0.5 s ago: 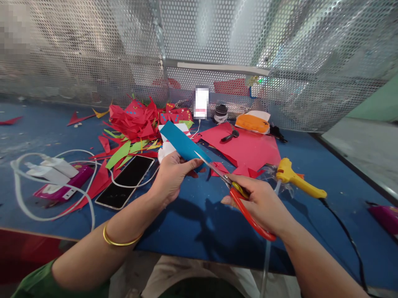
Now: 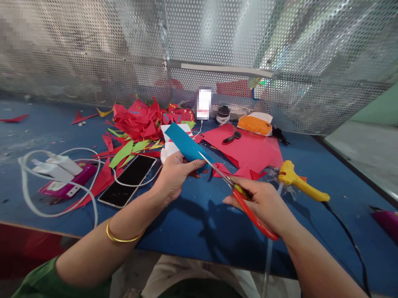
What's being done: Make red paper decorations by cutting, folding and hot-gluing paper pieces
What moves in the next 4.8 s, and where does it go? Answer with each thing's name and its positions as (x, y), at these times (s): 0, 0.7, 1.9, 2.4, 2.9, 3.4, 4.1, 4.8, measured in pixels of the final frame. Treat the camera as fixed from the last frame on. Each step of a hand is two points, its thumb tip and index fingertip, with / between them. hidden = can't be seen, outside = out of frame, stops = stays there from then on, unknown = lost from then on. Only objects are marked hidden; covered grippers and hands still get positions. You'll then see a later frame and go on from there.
blue paper strip: (187, 147) (188, 145) (192, 147) (195, 150) (197, 152) (200, 156) (201, 160) (203, 165)
red-handled scissors: (239, 195) (238, 191) (236, 192) (235, 191) (233, 192) stops
left hand: (210, 160)/(203, 159) (203, 151)/(201, 155) (209, 157)/(206, 162) (201, 150)/(199, 154) (205, 153)/(202, 159) stops
right hand: (222, 200)/(224, 190) (222, 196)/(225, 187) (219, 197)/(222, 188) (219, 196)/(222, 186) (218, 195)/(221, 182) (215, 197)/(218, 185) (214, 196)/(218, 188) (215, 197)/(222, 189)

